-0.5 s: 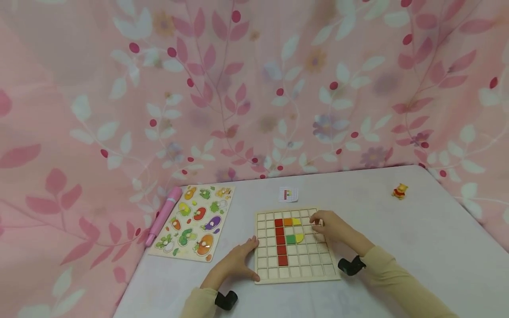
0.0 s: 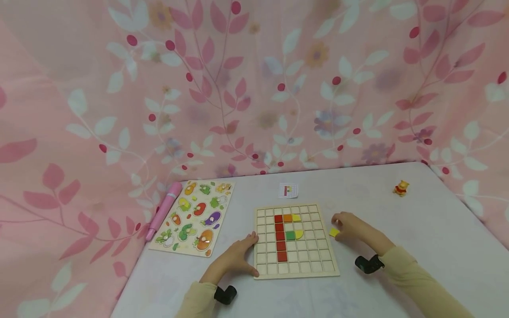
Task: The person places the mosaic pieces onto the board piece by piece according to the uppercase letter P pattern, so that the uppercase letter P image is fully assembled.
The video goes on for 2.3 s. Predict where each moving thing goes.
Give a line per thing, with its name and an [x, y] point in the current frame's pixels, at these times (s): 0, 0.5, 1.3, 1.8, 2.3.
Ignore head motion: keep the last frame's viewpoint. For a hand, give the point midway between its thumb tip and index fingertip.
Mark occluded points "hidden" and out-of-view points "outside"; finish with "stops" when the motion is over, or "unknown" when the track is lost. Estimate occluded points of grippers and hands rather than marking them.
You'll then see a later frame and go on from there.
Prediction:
yellow square mosaic piece: [334, 232] [332, 230] [309, 222] [299, 225] [299, 225]
right hand: [333, 233] [334, 233] [306, 225] [298, 227] [298, 226]

